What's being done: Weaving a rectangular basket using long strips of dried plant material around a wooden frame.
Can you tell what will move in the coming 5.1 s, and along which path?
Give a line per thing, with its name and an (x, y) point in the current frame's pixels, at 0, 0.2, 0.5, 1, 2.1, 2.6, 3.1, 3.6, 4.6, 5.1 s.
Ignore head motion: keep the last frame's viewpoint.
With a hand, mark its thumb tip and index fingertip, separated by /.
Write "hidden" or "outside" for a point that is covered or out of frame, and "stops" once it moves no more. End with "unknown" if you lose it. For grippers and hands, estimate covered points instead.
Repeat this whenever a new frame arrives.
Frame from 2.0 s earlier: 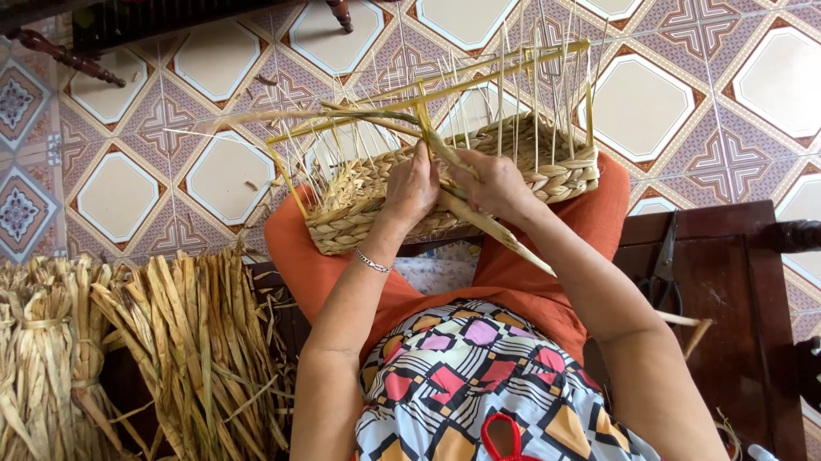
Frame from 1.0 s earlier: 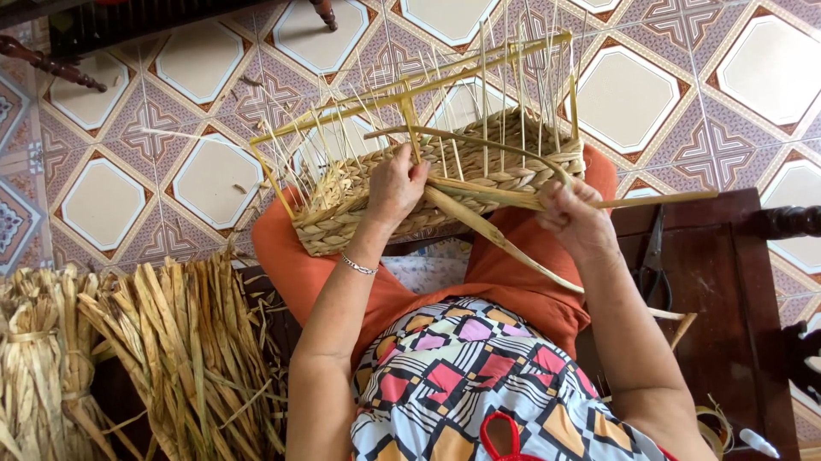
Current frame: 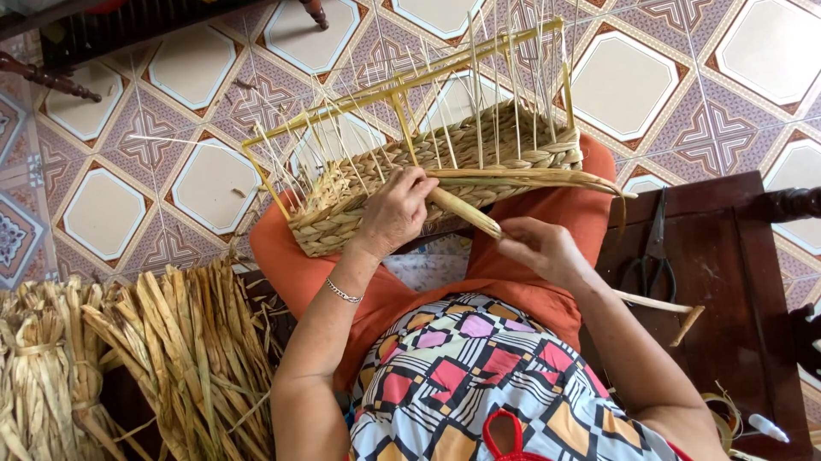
pale dried plant strip: (477, 218) (502, 211) (491, 136) (540, 125) (578, 131) (610, 89) (578, 91) (554, 190) (553, 190) (535, 218)
tan dried plant strip: (532, 177) (534, 180) (506, 185) (546, 186) (556, 193) (550, 229) (543, 270) (538, 259) (579, 186) (561, 99)
left hand: (425, 192)/(433, 182) (435, 197)/(436, 179) (423, 175)/(422, 182) (433, 182)/(432, 183) (438, 177)/(439, 170) (444, 198)/(441, 195) (462, 199)/(441, 196) (436, 193)/(432, 185) (445, 180)/(450, 166) (469, 210)/(468, 192)
right hand: (511, 238)/(508, 224) (532, 200)/(493, 199) (597, 144)/(571, 150) (451, 184)/(461, 177) (486, 179)/(485, 154) (449, 155)/(447, 156) (456, 154)/(460, 149) (456, 187)/(480, 166) (511, 206)/(524, 191) (495, 144)/(486, 139)

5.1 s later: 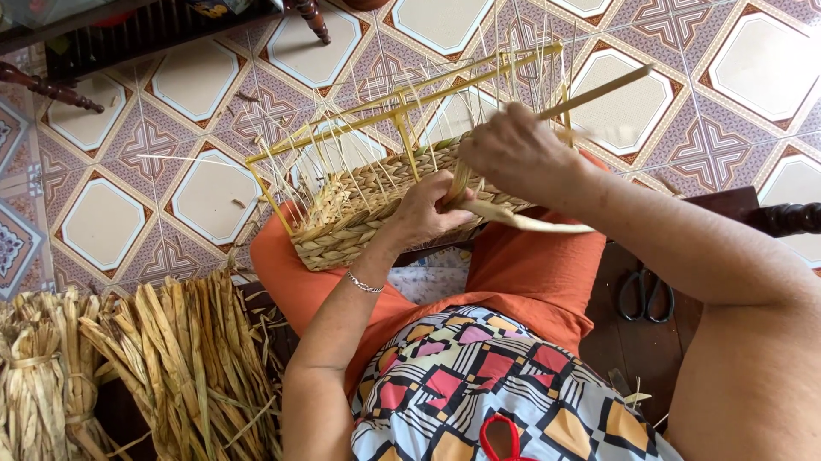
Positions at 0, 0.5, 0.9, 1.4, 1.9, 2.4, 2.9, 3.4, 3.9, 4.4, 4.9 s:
pale dried plant strip: (532, 224) (546, 242) (534, 240) (500, 213) (631, 165) (658, 132) (602, 119) (621, 184) (603, 143) (614, 144) (606, 146)
tan dried plant strip: (558, 109) (565, 128) (567, 145) (577, 201) (581, 221) (585, 242) (556, 224) (580, 274) (617, 265) (572, 163) (590, 154)
left hand: (468, 216)/(468, 198) (451, 188)/(457, 170) (453, 204)/(449, 203) (460, 172)/(451, 150) (466, 188)/(475, 179) (493, 207)/(471, 205) (469, 193)/(471, 196) (475, 167)/(466, 154) (482, 174)/(487, 174) (495, 211)/(487, 199) (487, 191)/(487, 178)
right hand: (494, 151)/(485, 146) (507, 167)/(532, 166) (474, 174)/(490, 173) (491, 199)/(505, 188) (536, 183)/(537, 183) (522, 165)/(537, 167) (482, 181)/(512, 168) (501, 199)/(521, 187) (529, 207)/(531, 192) (520, 160)/(530, 159) (497, 176)/(526, 163)

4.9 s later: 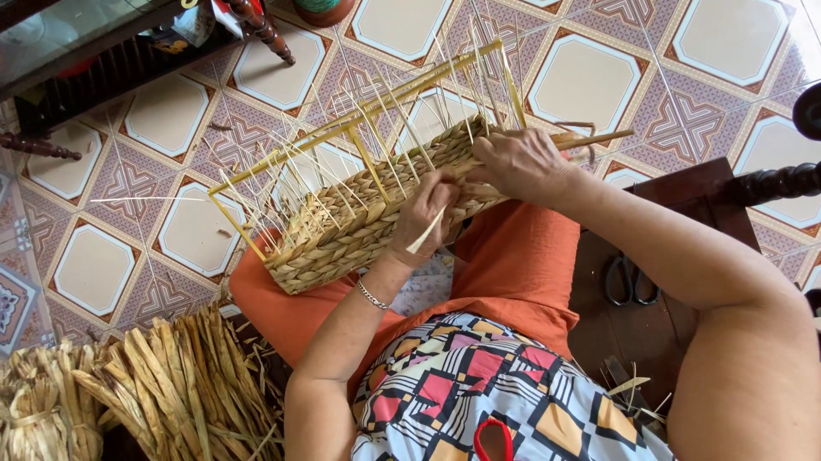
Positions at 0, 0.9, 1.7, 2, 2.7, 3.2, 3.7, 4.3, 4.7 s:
woven rectangular basket with frame: (382, 179) (376, 189) (382, 190) (379, 191) stops
pale dried plant strip: (564, 138) (518, 197) (640, 110) (544, 155) (590, 124) (557, 197) (593, 154) (570, 225) (547, 202)
tan dried plant strip: (552, 147) (511, 178) (528, 200) (546, 218) (543, 218) (541, 223) (588, 213) (640, 129) (601, 136)
left hand: (456, 196)/(454, 183) (457, 171)/(460, 164) (473, 195)/(479, 188) (479, 182)/(478, 178) (473, 200)/(466, 195) (465, 161)/(454, 147) (477, 170)/(480, 170) (502, 189)/(483, 191) (483, 189)/(476, 186)
right hand: (465, 179)/(493, 163) (553, 178)/(557, 179) (498, 145)/(517, 144) (523, 154)/(535, 158) (491, 175)/(504, 166) (496, 182)/(510, 173) (518, 193)/(520, 184) (511, 157)/(515, 158) (486, 169)/(505, 153)

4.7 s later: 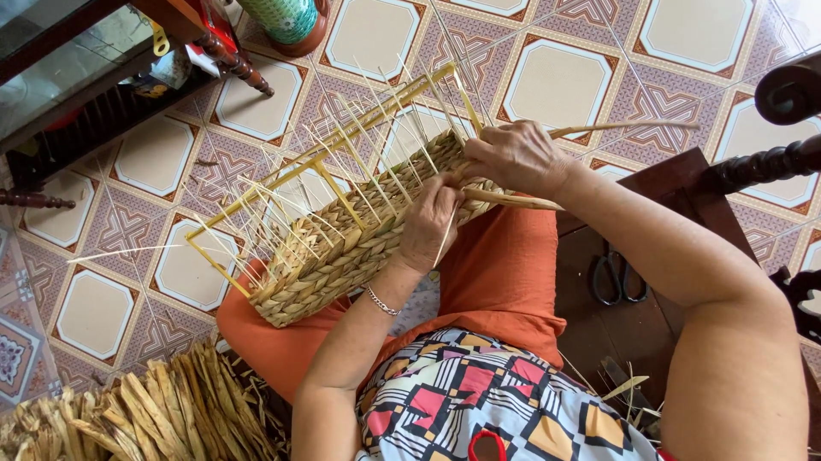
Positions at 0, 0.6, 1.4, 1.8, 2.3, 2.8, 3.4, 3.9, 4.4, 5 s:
woven rectangular basket with frame: (355, 207) (355, 208) (353, 216) (354, 212) (350, 216) (355, 221) (361, 220) (358, 223) stops
black scissors: (616, 259) (616, 259) (616, 259) (616, 259) (616, 259) (616, 259) (616, 259) (620, 253) (687, 218) (700, 184)
pale dried plant strip: (526, 201) (543, 209) (600, 117) (576, 120) (583, 130) (583, 139) (577, 141) (559, 140) (553, 141) (552, 138)
tan dried plant strip: (571, 131) (543, 196) (561, 237) (564, 217) (553, 225) (574, 225) (584, 220) (576, 216) stops
left hand: (461, 193)/(455, 192) (459, 168)/(442, 140) (492, 195)/(475, 190) (476, 181)/(469, 175) (461, 166)/(457, 162) (460, 166)/(451, 156) (472, 168)/(469, 164) (463, 173)/(464, 173) stops
right hand: (462, 174)/(480, 156) (485, 209)/(492, 181) (507, 140)/(509, 140) (483, 175)/(502, 163) (496, 169)/(518, 156) (702, 117)/(707, 111) (697, 122)/(709, 107) (601, 284)/(618, 265) (670, 234)/(615, 213) (666, 193)/(636, 195)

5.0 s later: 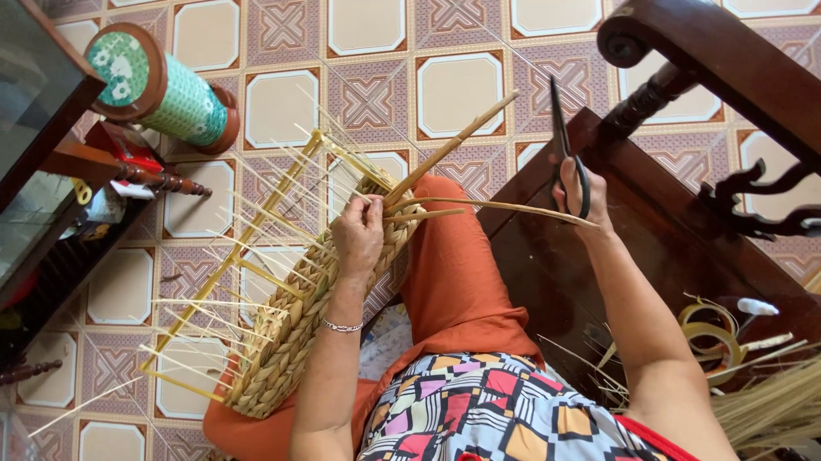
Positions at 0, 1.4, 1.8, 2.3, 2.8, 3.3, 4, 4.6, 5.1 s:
woven rectangular basket with frame: (293, 282) (295, 278) (296, 277) (298, 274) (302, 276) (253, 240) (285, 224) (304, 245) (297, 247)
black scissors: (566, 156) hidden outside stops
pale dried plant strip: (452, 143) (451, 139) (327, 120) (352, 145) (452, 142) (276, 127) (290, 216) (315, 259) (283, 320)
tan dried plant strip: (494, 205) hidden (433, 203) (437, 205) (456, 228) (401, 245) (313, 398) (322, 404) (332, 390)
left hand: (377, 202)/(379, 201) (412, 201)/(399, 194) (380, 179)/(368, 183) (384, 178)/(390, 184) (404, 170)/(402, 190) (263, 172)/(272, 197) (222, 320)/(225, 335) (255, 332)/(259, 340) (262, 344)/(264, 325)
right hand: (567, 161)/(548, 169) (400, 182)/(392, 160) (395, 182)/(388, 171) (402, 155)/(402, 156) (477, 121)/(469, 121) (381, 135)/(391, 115) (387, 196)/(397, 145) (383, 273)/(379, 254) (279, 333)/(281, 316)

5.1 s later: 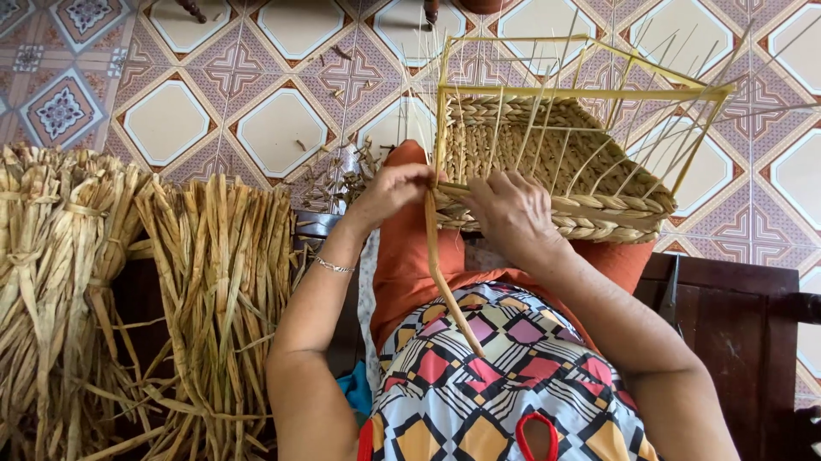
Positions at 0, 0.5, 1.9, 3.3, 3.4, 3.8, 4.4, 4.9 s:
woven rectangular basket with frame: (552, 156) (551, 155) (555, 156) (552, 153) (553, 152) (548, 151) (529, 161) (532, 157)
pale dried plant strip: (468, 192) (454, 200) (509, 261) (535, 223) (505, 199) (502, 204) hidden hidden
tan dried plant strip: (439, 275) (452, 209) (493, 200) (492, 191) (489, 190) hidden hidden hidden
left hand: (429, 191)/(440, 180) (436, 185)/(436, 171) (466, 174)/(463, 141) (483, 201)/(481, 182) (472, 196)/(472, 191) (477, 173)/(479, 158) (310, 210)/(310, 205) (251, 247)/(242, 244)
right hand: (464, 198)/(476, 189) (468, 211)/(470, 198) (501, 209)/(515, 211) (498, 189)/(508, 195) (494, 186)/(505, 192) (497, 199)/(507, 196) (509, 196)/(508, 193) (513, 195)/(511, 194)

